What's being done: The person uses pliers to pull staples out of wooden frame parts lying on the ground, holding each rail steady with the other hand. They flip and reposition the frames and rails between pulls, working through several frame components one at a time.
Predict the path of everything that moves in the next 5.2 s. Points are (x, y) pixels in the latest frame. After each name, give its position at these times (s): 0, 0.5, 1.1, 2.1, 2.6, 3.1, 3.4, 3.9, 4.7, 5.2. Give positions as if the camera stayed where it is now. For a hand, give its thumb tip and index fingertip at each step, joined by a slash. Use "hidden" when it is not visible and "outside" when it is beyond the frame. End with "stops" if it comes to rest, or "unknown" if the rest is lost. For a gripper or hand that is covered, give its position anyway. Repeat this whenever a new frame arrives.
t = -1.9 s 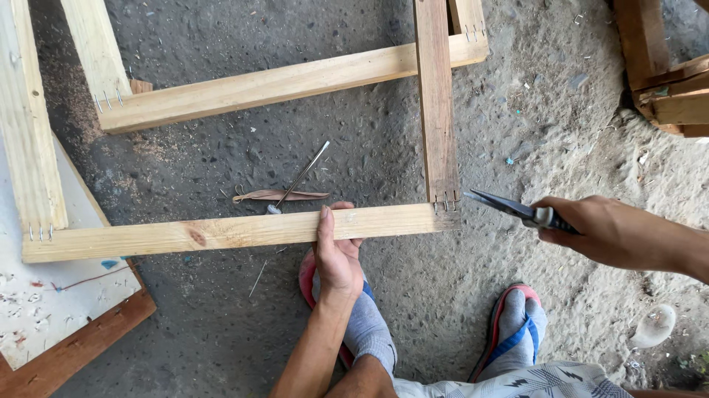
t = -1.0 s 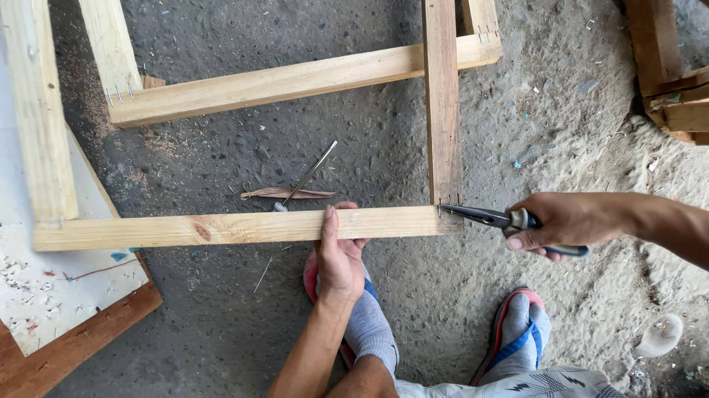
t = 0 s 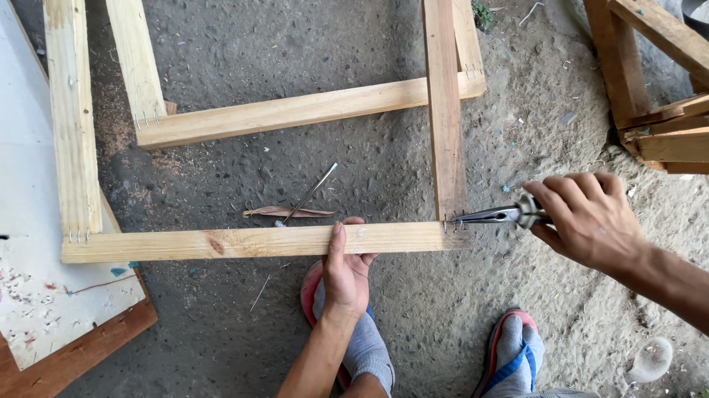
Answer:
needle-nose pliers with blue-grey handles: (521, 213) (520, 262) (504, 246) (490, 247) (527, 214) (562, 221) (550, 239) (504, 275) (510, 248) (542, 232)
pale wooden rail with a knot: (261, 242) (271, 242) (255, 244) (271, 241) (285, 242) (271, 234) (260, 236) (234, 237) (238, 233) (242, 232)
wooden frame with one darker side rail: (443, 94) (442, 78) (435, 110) (434, 42) (438, 21) (456, 11) (462, 42) (434, 106) (452, 102) (477, 89)
left hand: (334, 228)/(355, 222) (332, 230)/(351, 224) (329, 230)/(349, 225) (351, 231)/(357, 226) (368, 228)/(370, 223) (377, 226)/(373, 212) (363, 231)/(362, 217) (338, 240)/(337, 225) (355, 231)/(355, 221) (361, 229)/(360, 215)
right hand: (530, 230)/(527, 183) (543, 282)/(510, 295) (510, 265)/(508, 267) (487, 275)/(495, 256) (537, 228)/(541, 203) (577, 251)/(576, 231) (566, 286)/(567, 268) (531, 308)/(515, 305) (514, 276)/(526, 232) (554, 263)/(546, 231)

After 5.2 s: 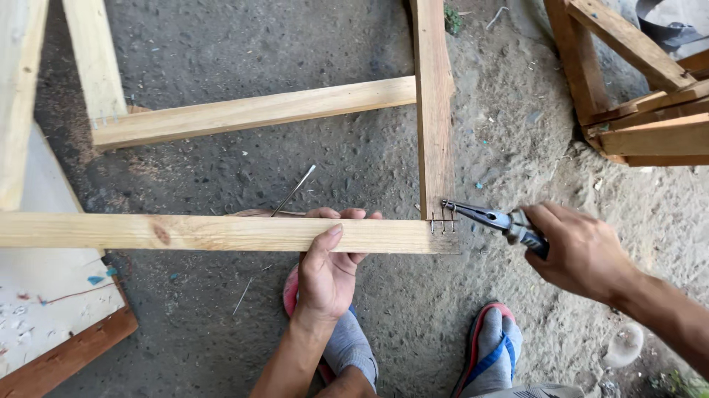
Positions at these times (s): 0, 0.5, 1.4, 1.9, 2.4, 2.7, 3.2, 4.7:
needle-nose pliers with blue-grey handles: (512, 224) (517, 225) (449, 288) (473, 235) (469, 228) (465, 237) (470, 236) (470, 241)
pale wooden rail with a knot: (217, 233) (232, 225) (232, 228) (232, 228) (232, 228) (232, 228) (227, 223) (168, 225)
wooden frame with one darker side rail: (433, 88) (411, 98) (360, 188) (360, 188) (360, 188) (360, 188) (380, 142) (366, 134)
left hand: (335, 226)/(335, 213) (335, 221)/(337, 208) (333, 243)/(340, 239) (174, 376)/(176, 373) outside (300, 279)/(306, 268) (318, 223)/(329, 210) (267, 214)/(280, 225)
right hand: (524, 253)/(516, 223) (526, 274)/(495, 240) (472, 312)/(481, 311) (475, 259)/(481, 251) (470, 249)/(473, 239) (489, 258)/(482, 238) (489, 258)/(483, 245) (495, 267)/(482, 260)

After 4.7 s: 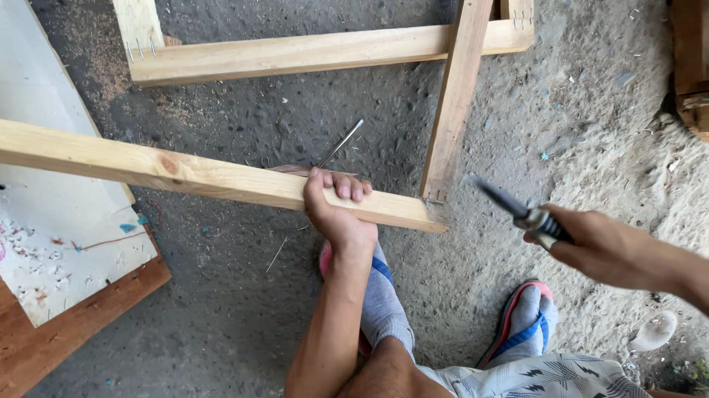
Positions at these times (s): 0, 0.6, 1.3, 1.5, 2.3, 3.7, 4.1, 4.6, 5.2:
needle-nose pliers with blue-grey handles: (528, 218) (469, 215) (475, 224) (467, 225) (477, 221) (495, 212) (493, 215) (493, 225) (481, 265)
pale wooden rail with a knot: (211, 178) (211, 172) (190, 167) (190, 165) (190, 160) (196, 161) (195, 160) (199, 161) (194, 172)
left hand: (312, 172)/(326, 185) (308, 165)/(321, 182) (306, 171)/(312, 184) (302, 172)/(309, 182) (306, 170)/(311, 180) (306, 168)/(314, 178) (307, 166)/(315, 176) (308, 164)/(316, 176) (306, 182)/(312, 190)
right hand: (556, 249)/(539, 239) (495, 233)/(481, 211) (488, 232)/(484, 258) (476, 252)/(469, 233) (502, 253)/(475, 253) (499, 228)/(499, 212) (502, 229)/(496, 203) (493, 246)/(491, 219) (500, 263)/(498, 296)

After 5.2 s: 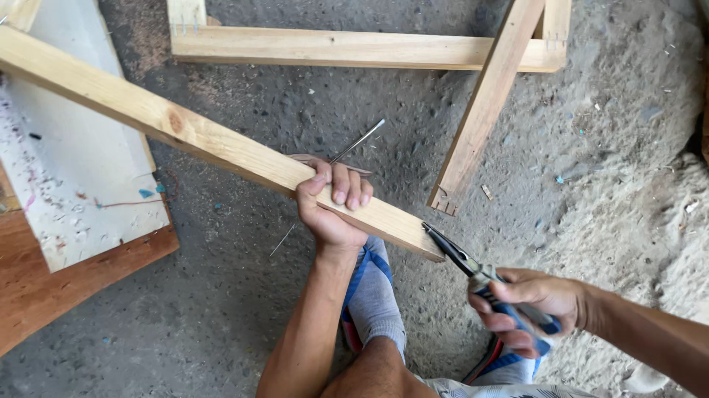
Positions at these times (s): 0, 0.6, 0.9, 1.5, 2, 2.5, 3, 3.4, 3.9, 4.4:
needle-nose pliers with blue-grey handles: (482, 276) (529, 235) (511, 232) (491, 276) (520, 258) (513, 240) (557, 203) (516, 210) (541, 212) (484, 175)
pale wooden rail with a knot: (219, 145) (226, 135) (228, 134) (213, 141) (225, 135) (225, 130) (320, 163) (361, 177) (361, 182) (340, 194)
wooden frame with one darker side rail: (491, 88) (491, 88) (491, 88) (491, 88) (491, 88) (486, 69) (542, 18) outside outside (419, 107)
left hand: (323, 171)/(327, 180) (330, 159)/(335, 169) (330, 155)/(336, 166) (322, 172)/(328, 182) (330, 158)/(335, 168) (335, 155)/(341, 167) (414, 169)/(420, 179) (462, 187)/(463, 188) (204, 169)/(234, 145) (260, 149)/(266, 165)
right hand: (501, 276)/(495, 309) (536, 257)/(524, 228) (540, 247)/(520, 217) (502, 292)/(500, 313) (505, 280)/(489, 270) (515, 267)/(515, 249) (537, 236)/(551, 208) (502, 232)/(522, 192) (531, 231)/(546, 195) (465, 207)/(472, 191)

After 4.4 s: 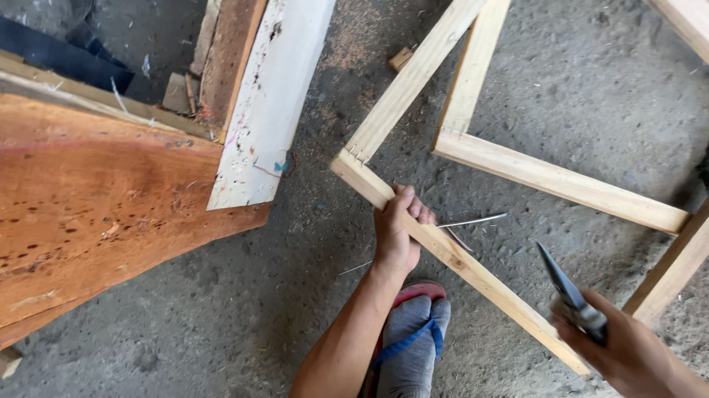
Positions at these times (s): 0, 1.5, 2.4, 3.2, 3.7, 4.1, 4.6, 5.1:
needle-nose pliers with blue-grey handles: (580, 311) (429, 196) (481, 228) (547, 299) (514, 270) (518, 284) (545, 297) (534, 268)
pale wooden rail with a knot: (463, 265) (449, 256) (455, 259) (510, 279) (457, 275) (478, 255) (489, 251) (503, 257)
wooden frame with one darker side rail: (672, 271) (588, 307) (588, 307) outside (658, 276) (660, 267) (650, 307) (656, 301)
left hand: (410, 188)/(403, 203) (401, 197)/(415, 205) (395, 187)/(409, 203) (423, 209)/(444, 211) (409, 175)/(415, 189) (413, 160)/(423, 171) (407, 203)/(455, 168) (471, 147)/(467, 167)
right hand: (552, 330)/(558, 316) (409, 212)/(424, 215) (459, 260)/(481, 226) (507, 313)/(528, 276) (487, 278)/(513, 267) (487, 295)/(528, 272) (512, 313)/(529, 266) (498, 285)/(528, 249)

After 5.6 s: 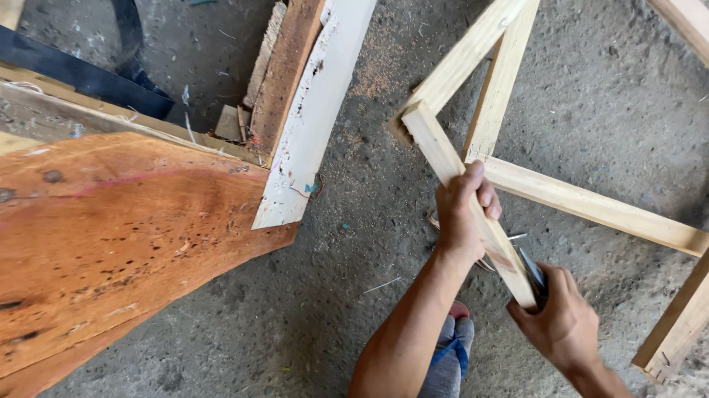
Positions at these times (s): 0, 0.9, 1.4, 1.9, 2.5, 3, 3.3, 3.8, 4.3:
needle-nose pliers with blue-grey handles: (536, 279) (529, 293) (570, 323) (656, 290) (678, 288) (653, 288) (701, 279) outside hidden
pale wooden rail with a knot: (510, 268) (482, 252) (501, 242) (555, 157) (591, 190) (427, 283) (473, 307) (621, 305) (624, 225)
wooden frame with one darker side rail: (681, 315) outside outside stops
left hand: (480, 167)/(478, 189) (440, 151)/(442, 160) (470, 166)/(478, 160) (595, 89)/(605, 67) outside/(665, 121) (519, 286)/(506, 267) (565, 311)/(548, 293) (695, 378)/(671, 308) outside/(697, 269)
right hand: (511, 305)/(540, 270) (499, 297)/(490, 273) (535, 307)/(502, 296) (646, 267)/(621, 250) (652, 293)/(645, 256) (615, 292)/(628, 277) (661, 290)/(663, 262) outside outside

